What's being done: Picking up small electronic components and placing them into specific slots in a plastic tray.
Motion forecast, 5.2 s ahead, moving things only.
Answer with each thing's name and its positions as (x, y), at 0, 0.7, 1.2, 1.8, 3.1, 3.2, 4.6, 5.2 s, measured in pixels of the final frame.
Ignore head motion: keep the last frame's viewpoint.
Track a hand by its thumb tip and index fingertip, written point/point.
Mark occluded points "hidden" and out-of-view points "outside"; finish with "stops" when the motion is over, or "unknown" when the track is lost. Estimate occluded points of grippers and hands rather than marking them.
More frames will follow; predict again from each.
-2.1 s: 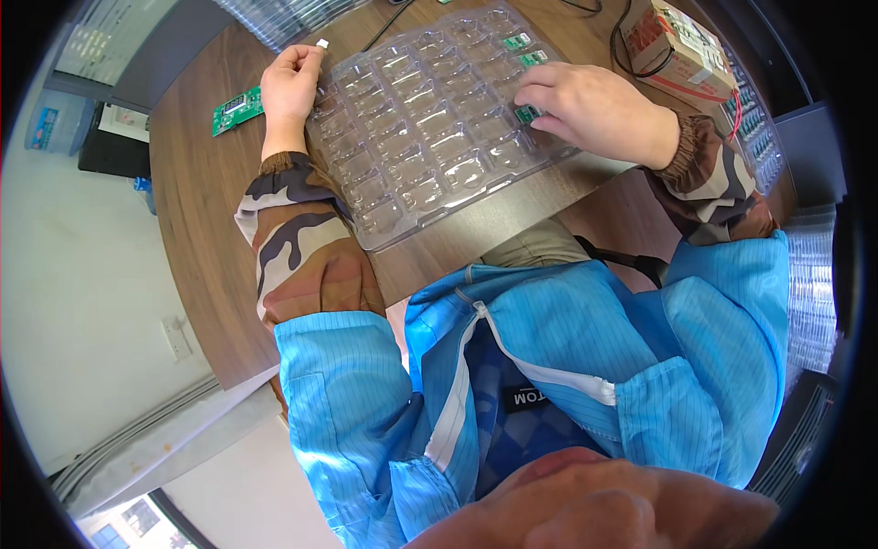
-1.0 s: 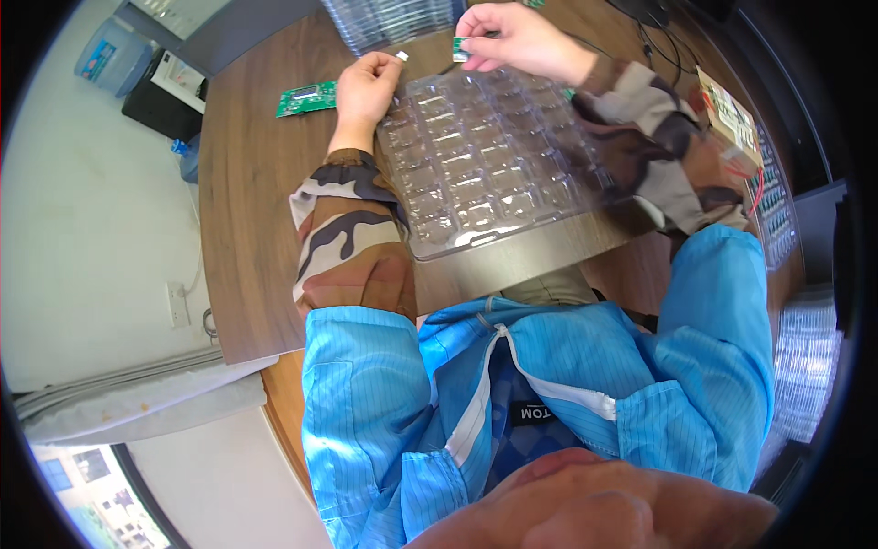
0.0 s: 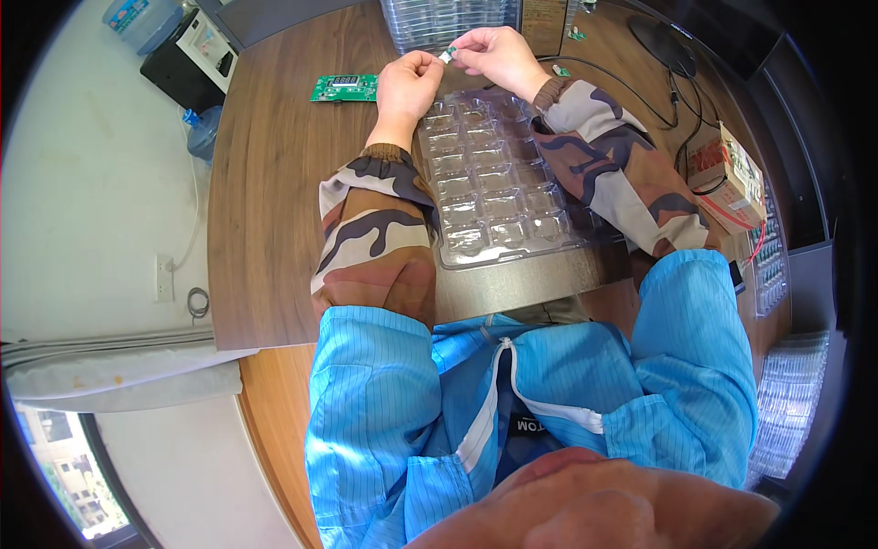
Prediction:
small green circuit board: (450, 52) (443, 54) (447, 55) (446, 58) (443, 58) (443, 58) (444, 70) (447, 68)
small green circuit board: (561, 71) (561, 71) (561, 71) (561, 71) (561, 71) (561, 71) (561, 71) (588, 93)
right hand: (456, 54)/(452, 47) (541, 94)/(537, 74) (725, 286)/(728, 262) (725, 277)/(724, 262) (722, 275)/(721, 262) (722, 278)/(724, 263) (557, 29)/(575, 10) (550, 74)/(559, 73)

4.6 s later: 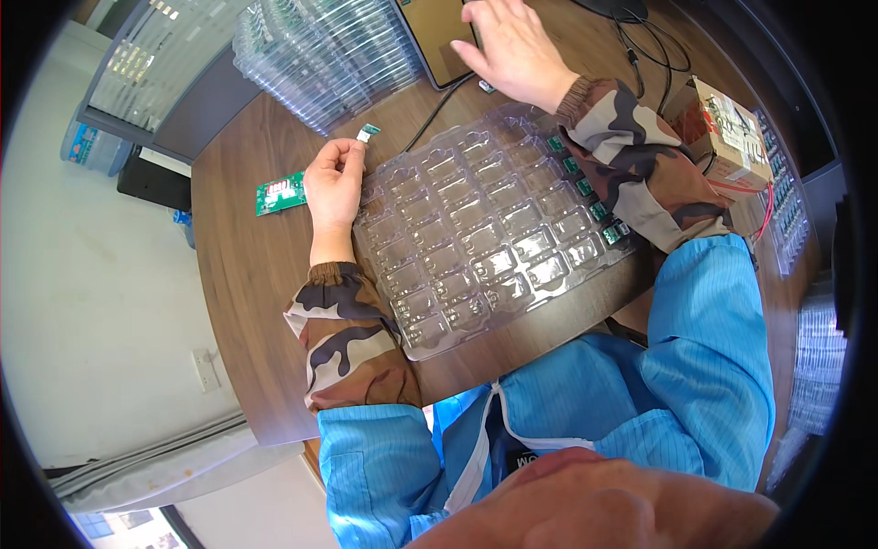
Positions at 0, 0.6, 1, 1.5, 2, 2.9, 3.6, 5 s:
small green circuit board: (369, 130) (371, 127) (349, 132) (331, 136) (328, 136) (358, 129) (362, 124) (366, 124)
small green circuit board: (487, 85) (521, 109) (551, 134) (789, 226) (778, 224) hidden hidden hidden
white test cable connector: (364, 137) (364, 134) (345, 139) (327, 144) (325, 143) (352, 136) (355, 132) (359, 131)
left hand: (359, 144)/(359, 149) (360, 142)/(359, 146) (342, 145)/(343, 150) (324, 147)/(325, 154) (321, 146)/(324, 154) (349, 145)/(348, 147) (352, 141)/(352, 143) (355, 140)/(355, 142)
right hand: (463, 41)/(475, 9) (483, 86)/(495, 78) (566, 146)/(565, 136) (789, 230)/(789, 222) (778, 230)/(779, 225) (743, 241)/(747, 234) (561, 125)/(557, 118) (565, 140)/(558, 129)

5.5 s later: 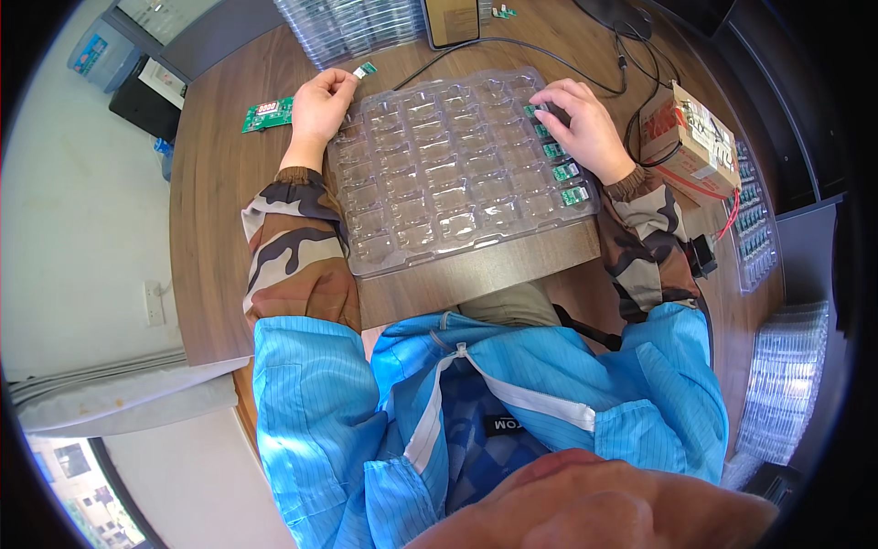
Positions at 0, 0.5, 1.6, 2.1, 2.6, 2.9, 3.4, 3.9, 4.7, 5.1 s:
small green circuit board: (366, 69) (365, 67) (409, 83) (410, 78) (412, 69) (405, 70) (407, 71) (401, 72) hidden hidden
white test cable connector: (359, 74) (358, 73) (401, 83) (402, 78) (404, 70) (396, 72) (398, 73) (394, 74) hidden hidden
clear plastic slotted tray: (458, 165) (458, 165) (456, 180) (454, 178) (447, 186) (431, 193) stops
left hand: (351, 81)/(351, 85) (350, 79)/(351, 82) (393, 86)/(389, 87) (393, 79)/(389, 81) (396, 75)/(390, 79) (392, 73)/(385, 78) (391, 74)/(387, 79) (385, 74)/(380, 81) unknown
right hand: (543, 114)/(540, 102) (544, 111)/(542, 83) (539, 115)/(533, 96) (538, 115)/(533, 94) (532, 126)/(527, 102) (527, 133)/(521, 108) (531, 122)/(527, 108) (529, 121)/(525, 108) (695, 256)/(699, 225) (701, 249)/(697, 227)

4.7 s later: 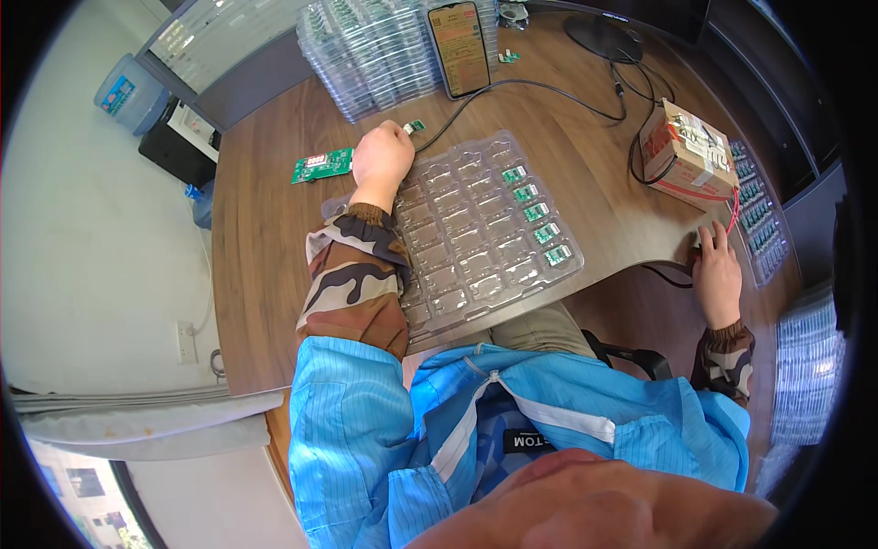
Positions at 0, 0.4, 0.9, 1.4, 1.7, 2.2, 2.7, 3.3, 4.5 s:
small green circuit board: hidden hidden (413, 128) (412, 128) (410, 128) (423, 122) (490, 117) (498, 121) (498, 121)
small green circuit board: (514, 174) (514, 174) (514, 174) (514, 174) (514, 174) (514, 174) (514, 174) (492, 186) (411, 127)
right hand: (706, 260)/(706, 230) (711, 252)/(705, 232) (708, 252)/(704, 232) (709, 254)/(705, 240) (646, 191)/(648, 177) (429, 123)/(427, 120) (493, 112)/(491, 106) (516, 175)/(519, 167) (430, 114)/(432, 113)

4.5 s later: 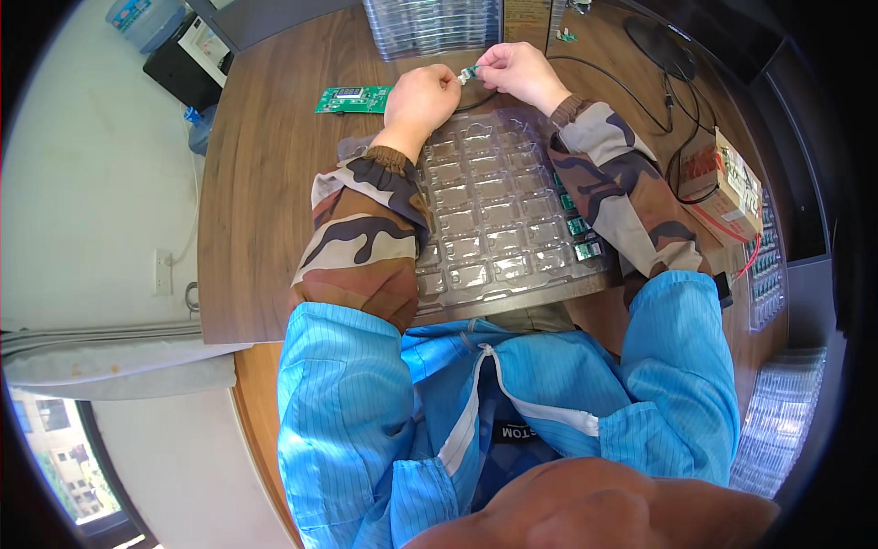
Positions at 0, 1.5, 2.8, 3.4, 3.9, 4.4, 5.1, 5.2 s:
right hand: (478, 70)/(479, 70) (713, 280)/(720, 260) (718, 285)/(721, 270) (719, 288)/(719, 273) (720, 290)/(720, 273) (716, 289)/(726, 264) (537, 37)/(550, 23) (528, 33)/(542, 18)

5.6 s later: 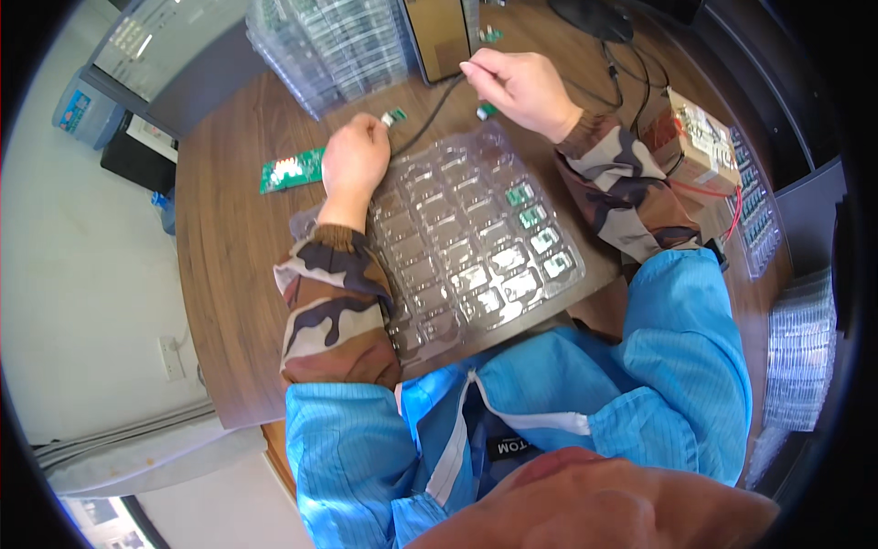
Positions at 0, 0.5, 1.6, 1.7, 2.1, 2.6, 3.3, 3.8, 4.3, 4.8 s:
small green circuit board: (487, 111) (487, 111) hidden hidden (668, 268) (772, 230) (771, 226) hidden hidden hidden
small green circuit board: (397, 115) (395, 112) (377, 122) (375, 120) (364, 120) (359, 121) (359, 125) (357, 125) (393, 116) (395, 114)
white test cable connector: (387, 119) (386, 117) (371, 128) (369, 126) (359, 126) (353, 127) (352, 129) (352, 130) (385, 121) (386, 118)
left hand: (380, 126)/(376, 131) (380, 122)/(376, 127) (367, 130)/(360, 135) (366, 129)/(359, 135) (358, 126)/(354, 139) (351, 128)/(347, 139) (351, 130)/(345, 141) (352, 130)/(344, 143) (384, 123)/(375, 126) (383, 123)/(375, 126)
right hand: (470, 74)/(477, 72) (501, 140)/(503, 133) (477, 117)/(467, 104) (484, 111)/(479, 99) (665, 275)/(663, 257) (774, 230)/(774, 232) (773, 231)/(773, 233) (775, 233)/(768, 241) (808, 252)/(802, 225) (528, 159)/(523, 153)

